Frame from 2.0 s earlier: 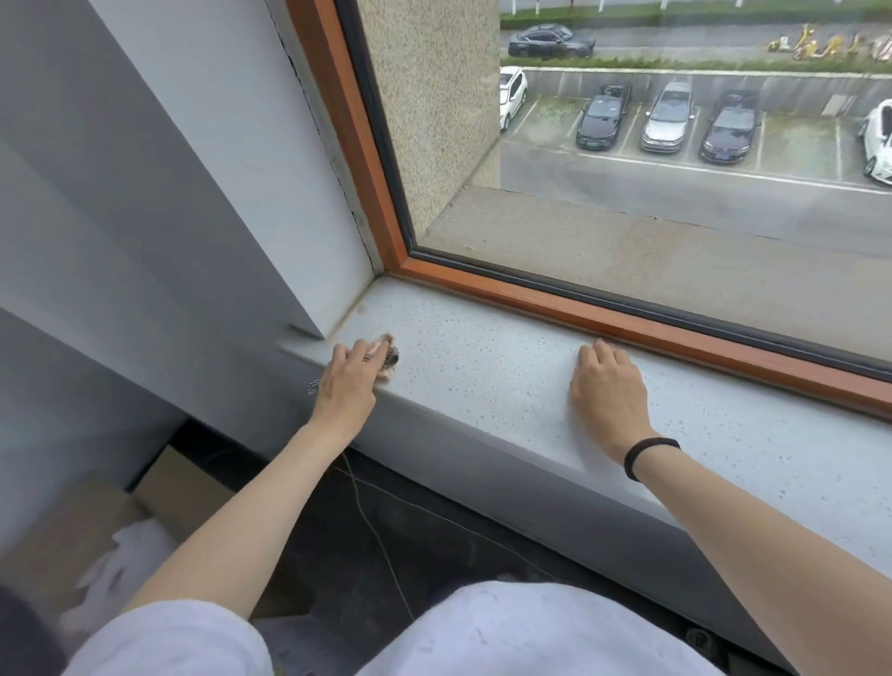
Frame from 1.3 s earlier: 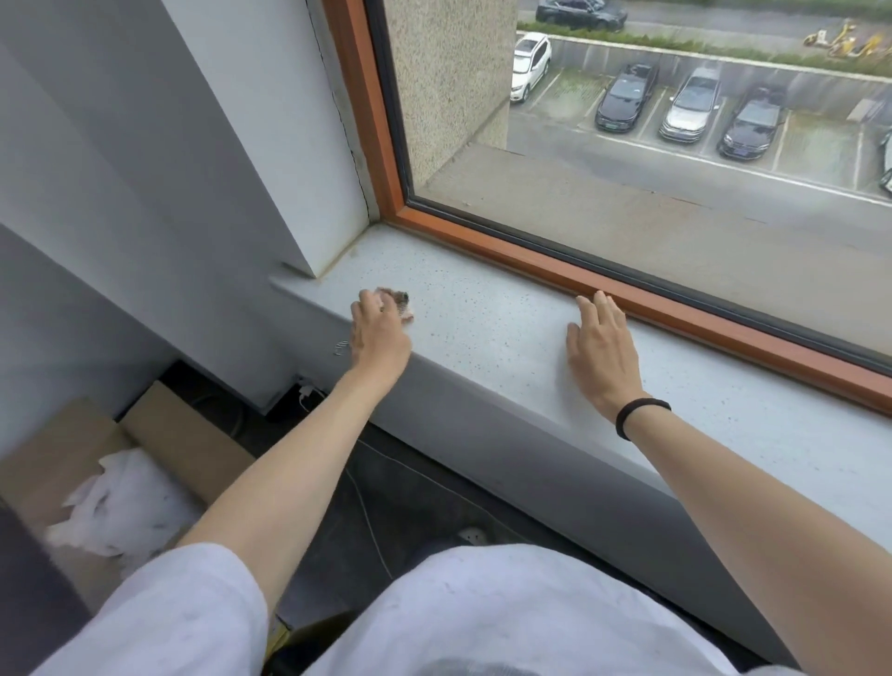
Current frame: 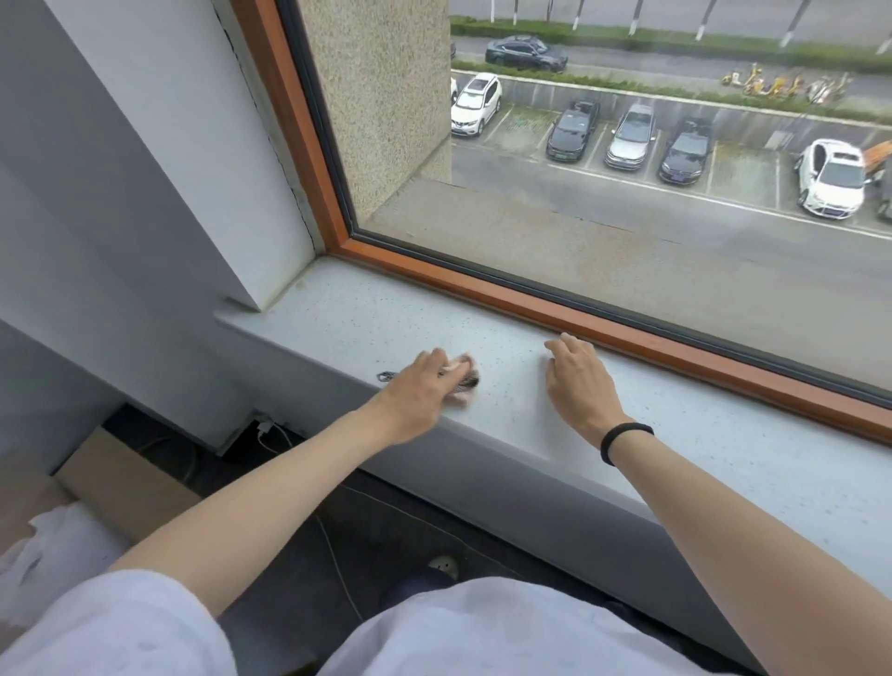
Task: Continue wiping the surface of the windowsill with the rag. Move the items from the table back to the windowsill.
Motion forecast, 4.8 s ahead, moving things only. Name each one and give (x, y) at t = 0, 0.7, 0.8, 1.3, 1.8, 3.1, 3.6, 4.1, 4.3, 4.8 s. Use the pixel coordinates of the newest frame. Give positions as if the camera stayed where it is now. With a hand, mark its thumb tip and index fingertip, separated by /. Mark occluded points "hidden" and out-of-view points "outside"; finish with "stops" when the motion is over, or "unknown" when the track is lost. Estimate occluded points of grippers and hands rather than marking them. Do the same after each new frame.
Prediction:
pinkish rag with dark patterned edge: (454, 376) (441, 326) (485, 341) (505, 346) (790, 445) outside outside outside outside outside
left hand: (442, 389)/(464, 359) (434, 335)/(446, 304) (482, 350)/(489, 317) (497, 359)/(506, 323) (771, 460)/(797, 414) outside outside outside outside unknown
right hand: (558, 356)/(551, 349) (615, 379)/(602, 382) (622, 385)/(606, 385) (659, 394)/(641, 387) outside outside outside outside outside outside

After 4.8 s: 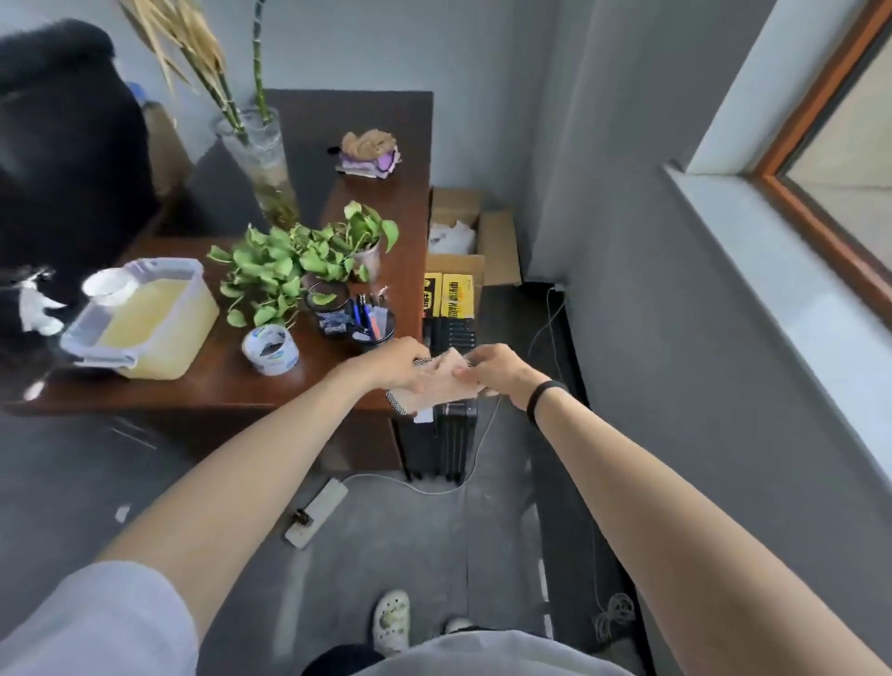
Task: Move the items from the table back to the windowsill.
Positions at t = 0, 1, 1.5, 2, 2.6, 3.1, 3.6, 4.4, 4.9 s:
pinkish rag with dark patterned edge: (436, 383) (76, 346) (81, 349) (83, 356) (87, 365) (80, 369) (84, 374) (76, 369) (56, 359)
left hand: (420, 389)/(413, 372) (51, 341)/(78, 332) (44, 342)/(77, 334) (34, 352)/(69, 347) (74, 381)/(78, 353) (74, 380)/(82, 349) (60, 379)/(88, 355) (53, 371)/(79, 339) (110, 326)/(136, 320)
right hand: (459, 374)/(460, 375) (107, 350)/(117, 345) (116, 353)/(130, 347) (113, 361)/(132, 357) (118, 383)/(112, 366) (126, 381)/(116, 363) (127, 385)/(108, 372) (144, 366)/(137, 358) (193, 331)/(181, 325)

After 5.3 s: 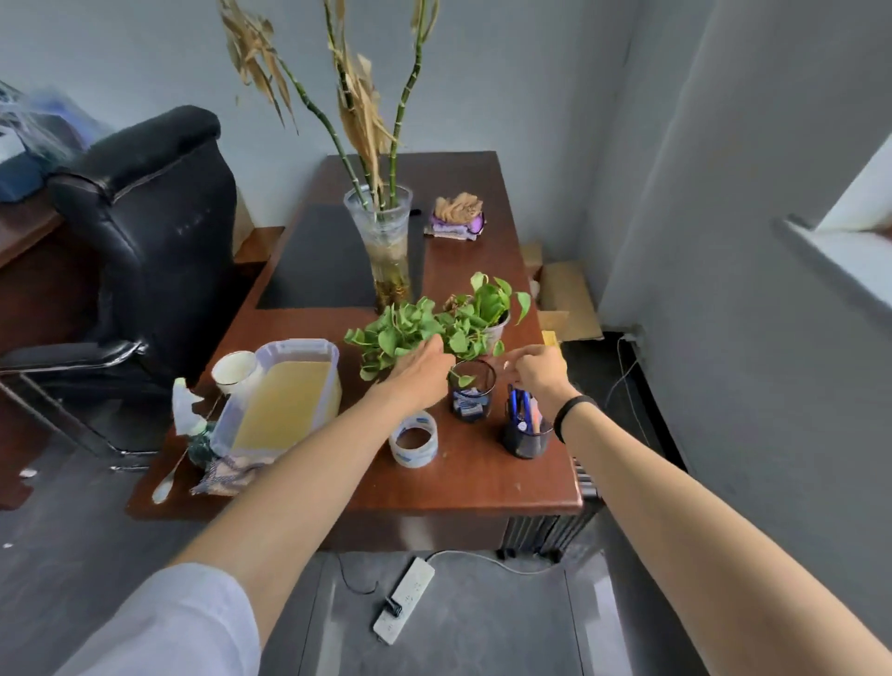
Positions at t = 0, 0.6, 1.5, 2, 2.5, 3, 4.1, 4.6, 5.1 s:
small plant in plastic pot: (489, 312) (489, 312) (497, 298) (503, 260) (504, 234) (507, 230) (509, 220) stops
bushy potted pothos: (407, 339) (407, 339) (407, 339) (407, 339) (407, 339) (407, 339) (407, 339) (419, 359) (417, 363)
left hand: (429, 370)/(443, 368) (473, 305)/(481, 306) (467, 303)/(463, 309) (494, 270)/(492, 284) (490, 245)/(491, 249) (496, 244)/(495, 248) (400, 277)/(410, 291) (379, 332)/(377, 339) (376, 345)/(383, 353)
right hand: (521, 371)/(503, 364) (533, 324)/(523, 324) (511, 317)/(513, 315) (511, 281)/(513, 281) (505, 251)/(504, 261) (517, 264)/(514, 271) (443, 320)/(448, 328) (462, 319)/(458, 323) (445, 334)/(443, 341)

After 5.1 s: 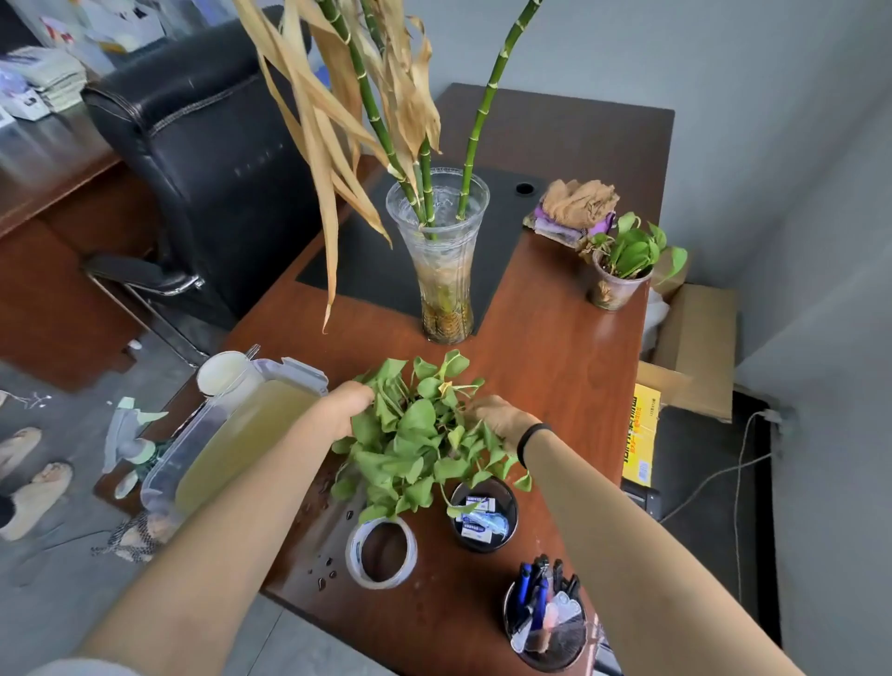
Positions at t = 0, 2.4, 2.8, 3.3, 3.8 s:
bushy potted pothos: (418, 439) (601, 338) stops
black mesh cup with small blue packets: (482, 514) (482, 514) (482, 514) (468, 506) (382, 466)
left hand: (371, 403)/(382, 410) (534, 355)/(537, 358) (457, 369)/(459, 371) (441, 481)/(447, 485) (368, 438)/(371, 438)
right hand: (463, 420)/(461, 421) (576, 390)/(573, 394) (512, 391)/(515, 402) (493, 493)/(501, 488) (435, 458)/(441, 457)

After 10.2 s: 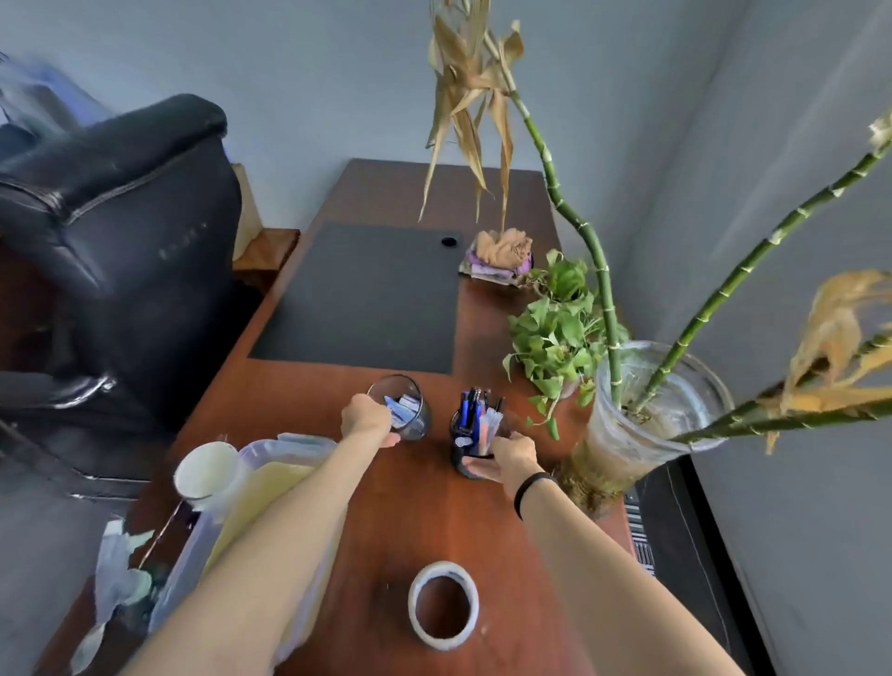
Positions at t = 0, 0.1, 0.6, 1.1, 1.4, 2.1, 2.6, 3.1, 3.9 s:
black mesh cup with small blue packets: (399, 408) (384, 393) (343, 388) (335, 398) stops
black mesh pen holder with pens: (477, 439) (465, 427) (432, 400) (406, 397) stops
white tape roll: (443, 605) (443, 605) (443, 605) (443, 605) (443, 605) (443, 605) (449, 593) (473, 488) (476, 409)
left hand: (376, 418)/(370, 412) (371, 405)/(359, 394) (329, 380)/(320, 377) (335, 401)/(313, 398) (317, 397)/(306, 396) (362, 418)/(356, 419) (395, 483)/(397, 489) (443, 482)/(446, 480) (459, 417)/(456, 416)
right hand: (486, 440)/(501, 435) (477, 430)/(490, 426) (440, 405)/(449, 402) (418, 400)/(427, 397) (413, 398)/(411, 401) (456, 567)/(468, 542) (466, 565)/(464, 549) (496, 488)/(490, 482) (508, 482)/(508, 477)

